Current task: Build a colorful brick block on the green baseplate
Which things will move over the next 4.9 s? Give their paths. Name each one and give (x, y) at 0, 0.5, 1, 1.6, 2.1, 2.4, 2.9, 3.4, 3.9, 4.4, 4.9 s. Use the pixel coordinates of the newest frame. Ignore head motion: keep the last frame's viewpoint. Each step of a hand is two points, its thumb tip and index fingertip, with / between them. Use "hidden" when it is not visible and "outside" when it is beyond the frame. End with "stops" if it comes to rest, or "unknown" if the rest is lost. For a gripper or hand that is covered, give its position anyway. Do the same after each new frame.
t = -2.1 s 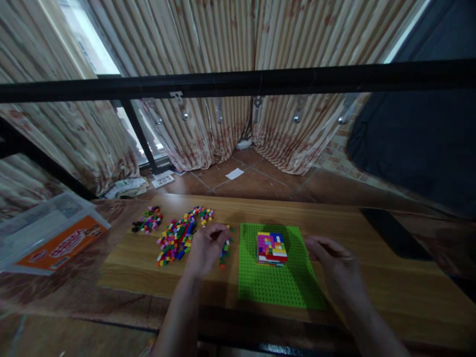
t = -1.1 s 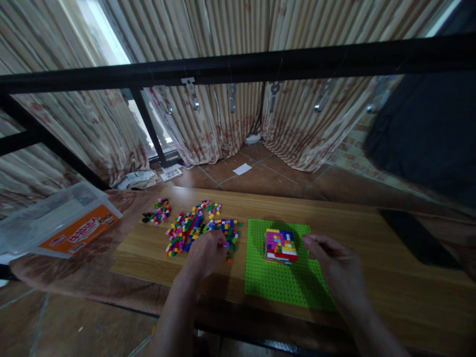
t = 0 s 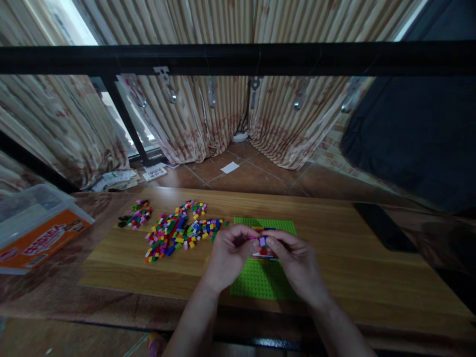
small dark purple brick: hidden hidden hidden hidden (251, 243) (259, 239) (274, 239) (261, 248) hidden hidden hidden
left hand: (262, 242)/(259, 240) (257, 237)/(258, 239) (255, 238)/(254, 242) (210, 241)/(216, 242) (253, 238)/(257, 239) (252, 240)/(255, 238) (243, 236)/(243, 233) (244, 237)/(243, 234) (244, 236)/(243, 234) (250, 243)/(252, 248) (256, 253)/(261, 255)
right hand: (268, 239)/(262, 234) (265, 239)/(260, 233) (265, 237)/(262, 234) (266, 248)/(259, 250) (258, 251)/(251, 245) (262, 243)/(258, 238) (276, 240)/(274, 237) (264, 250)/(259, 252) (268, 248)/(261, 247) (273, 251)/(258, 250) (276, 252)/(261, 252)

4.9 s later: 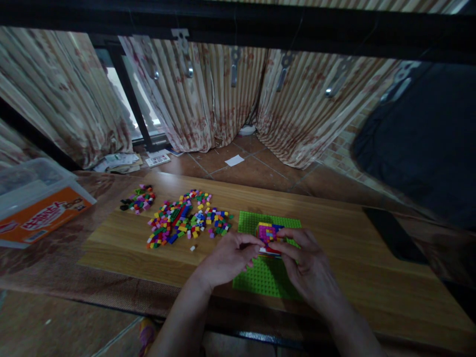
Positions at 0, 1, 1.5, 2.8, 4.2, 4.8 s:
left hand: (263, 249)/(268, 251) (264, 248)/(267, 252) (267, 236)/(265, 232) (258, 232)/(260, 230) (265, 247)/(269, 261) (264, 247)/(269, 259)
right hand: (284, 249)/(269, 248) (283, 248)/(267, 248) (270, 249)/(266, 239) (285, 242)/(278, 242) (277, 244)/(270, 250) (276, 245)/(271, 251)

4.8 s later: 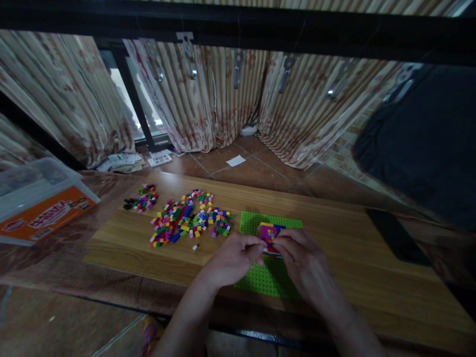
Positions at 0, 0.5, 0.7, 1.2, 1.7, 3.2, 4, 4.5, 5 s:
left hand: (266, 247)/(271, 259) (266, 247)/(272, 258) (266, 247)/(271, 258) (266, 247)/(270, 257) (251, 239)/(256, 247) (265, 247)/(265, 246) (264, 253)/(263, 250) stops
right hand: (278, 245)/(273, 251) (277, 244)/(273, 247) (285, 238)/(280, 237) (278, 238)/(281, 224) (278, 238)/(281, 225) (296, 233)/(289, 226) (293, 234)/(285, 230) (293, 236)/(285, 234) (278, 240)/(287, 221)

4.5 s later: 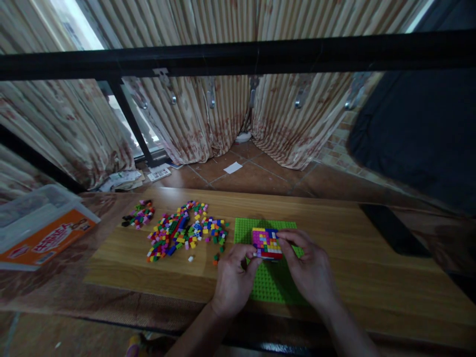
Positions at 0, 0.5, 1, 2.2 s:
left hand: (256, 258)/(258, 257) (256, 257)/(257, 258) (253, 257)/(256, 258) (213, 244)/(218, 241)
right hand: (282, 240)/(276, 238) (268, 245)/(277, 224) (261, 247)/(273, 225) (280, 233)/(282, 225)

